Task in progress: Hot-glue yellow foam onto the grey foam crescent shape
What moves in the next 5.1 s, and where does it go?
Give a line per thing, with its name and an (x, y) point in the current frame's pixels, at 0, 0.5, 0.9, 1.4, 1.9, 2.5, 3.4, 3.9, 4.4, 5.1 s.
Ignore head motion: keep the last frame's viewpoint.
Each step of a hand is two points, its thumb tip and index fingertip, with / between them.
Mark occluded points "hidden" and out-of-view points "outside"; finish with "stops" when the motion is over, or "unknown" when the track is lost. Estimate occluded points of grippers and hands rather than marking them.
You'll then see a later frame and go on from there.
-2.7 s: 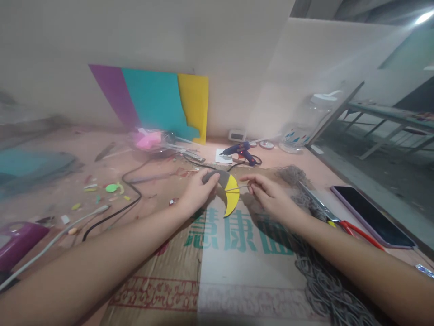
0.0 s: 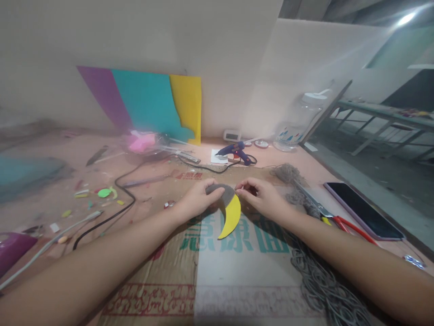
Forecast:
yellow and grey crescent: (230, 201) (231, 205) (232, 205) (237, 211) (235, 191) (233, 196) (233, 199) (230, 198) (233, 194) (231, 198)
grey yarn: (322, 288) (322, 273) (323, 277) (324, 279) (325, 280) (325, 289) (323, 280) (321, 270) (323, 281) (323, 284)
left hand: (225, 190)/(218, 195) (226, 192)/(219, 197) (226, 190)/(223, 188) (232, 200)/(229, 198) (226, 187)/(223, 188) (230, 195)/(226, 195) (227, 186)/(223, 190) (221, 180)/(219, 186) (228, 191)/(226, 192) (225, 190)/(223, 198)
right hand: (237, 190)/(235, 192) (236, 192)/(233, 196) (235, 191)/(237, 199) (234, 194)/(236, 202) (242, 183)/(243, 188) (235, 194)/(234, 200) (234, 195)/(235, 204) (234, 194)/(235, 202) (234, 192)/(234, 198) (233, 198)/(231, 203)

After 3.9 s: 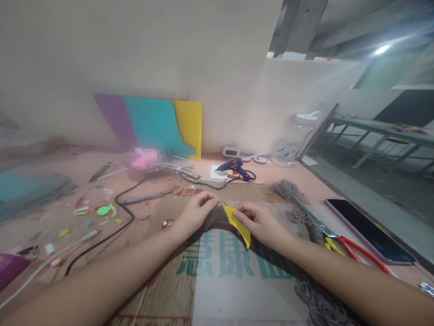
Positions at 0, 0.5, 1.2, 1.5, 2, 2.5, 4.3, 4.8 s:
yellow and grey crescent: (229, 216) (231, 212) (229, 216) (230, 213) (231, 213) (231, 210) (228, 206) (229, 206)
grey yarn: (319, 299) (325, 312) (325, 316) stops
left hand: (219, 198)/(218, 204) (226, 209)/(225, 210) (224, 208)/(222, 216) (228, 210)/(226, 207) (227, 211)/(228, 210) (227, 210)/(227, 210) (226, 207)/(222, 206) (226, 208)/(223, 206)

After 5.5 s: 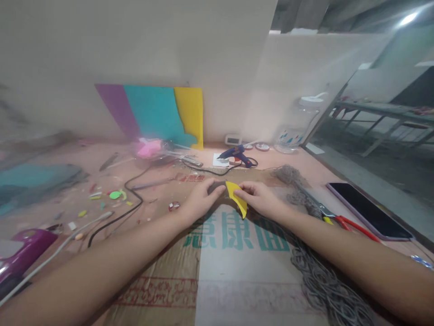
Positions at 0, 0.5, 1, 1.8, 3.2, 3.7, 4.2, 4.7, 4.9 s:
yellow and grey crescent: (231, 191) (231, 192) (230, 193) (229, 193) (232, 193) (232, 189) (231, 191) (227, 184) (223, 179)
grey yarn: (323, 285) (323, 285) (323, 285) (323, 285) (323, 285) (323, 285) (323, 285) (321, 277) (320, 277)
left hand: (224, 188)/(225, 187) (224, 187)/(225, 190) (225, 188)/(223, 194) (222, 187)/(223, 192) (227, 196)/(228, 197) (224, 188)/(224, 188) (226, 181)/(221, 177) (215, 174)/(213, 174) (210, 172)/(208, 171)
right hand: (233, 192)/(235, 199) (234, 193)/(238, 201) (233, 195)/(233, 201) (232, 194)/(233, 201) (233, 193)/(232, 199) (234, 191)/(236, 200) (246, 190)/(231, 188) (242, 179)/(238, 166) (241, 201)/(234, 196)

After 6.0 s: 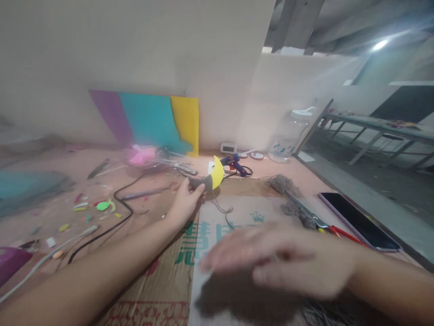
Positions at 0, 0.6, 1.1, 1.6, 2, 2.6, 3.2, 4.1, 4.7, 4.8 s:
yellow and grey crescent: (212, 179) (214, 181) (214, 182) (217, 187) (218, 185) (218, 189) (215, 183) stops
blue hot glue gun: (231, 161) (231, 161) (231, 161) (231, 161) (227, 160) (245, 152) (247, 190) (243, 195) stops
left hand: (208, 184)/(202, 181) (210, 185)/(203, 183) (210, 185)/(202, 184) (209, 182)/(207, 185) (211, 183)/(208, 184) (212, 185)/(209, 188) stops

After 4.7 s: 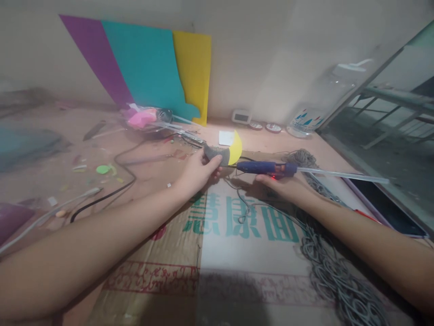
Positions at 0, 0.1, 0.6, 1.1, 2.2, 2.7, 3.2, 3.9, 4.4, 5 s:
yellow and grey crescent: (229, 155) (229, 155) (229, 155) (230, 155) (233, 156) (233, 158) (235, 161) (237, 159) stops
blue hot glue gun: (269, 168) (269, 169) (268, 168) (270, 167) (273, 164) (274, 162) (276, 161) (296, 144) (332, 102) (244, 126)
left hand: (224, 157)/(218, 158) (224, 157)/(218, 158) (225, 157)/(218, 159) (222, 158)/(220, 159) (227, 158)/(223, 160) (228, 159)/(223, 161) (230, 160)/(225, 163) stops
right hand: (254, 176)/(255, 173) (254, 175)/(254, 172) (254, 175)/(252, 171) (256, 173)/(259, 174) (259, 168)/(257, 164) (260, 167)/(259, 163) (261, 165)/(260, 164) (287, 147)/(280, 159) (315, 110)/(292, 118) (245, 130)/(246, 133)

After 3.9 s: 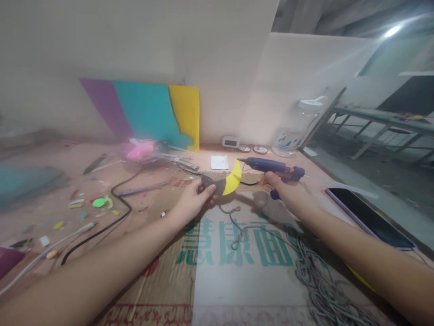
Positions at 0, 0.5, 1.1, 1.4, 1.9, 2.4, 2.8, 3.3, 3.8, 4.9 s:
yellow and grey crescent: (225, 185) (227, 187) (227, 184) (225, 181) (221, 175) (226, 182) (231, 188) (222, 176) (235, 191) (233, 194)
blue hot glue gun: (273, 168) (287, 141) (232, 151) stops
grey yarn: (321, 290) (321, 290) (321, 290) (321, 290) (321, 290) (305, 273) (303, 274) (307, 280) (320, 291) (317, 286)
left hand: (219, 186)/(214, 187) (221, 187)/(217, 190) (222, 185)/(217, 187) (220, 184)/(214, 186) (220, 184)/(214, 183) (221, 189)/(212, 187) (223, 196)/(216, 194) (223, 188)/(213, 187) (229, 204)/(228, 204) (231, 207)/(228, 210)
right hand: (267, 171)/(265, 181) (276, 146)/(264, 150) (234, 155)/(235, 157) (237, 159)/(240, 160) (226, 202)/(221, 191) (235, 201)/(226, 201) (238, 191)/(237, 195) (240, 182)/(239, 181) (241, 184)/(240, 191) (242, 197)/(239, 197)

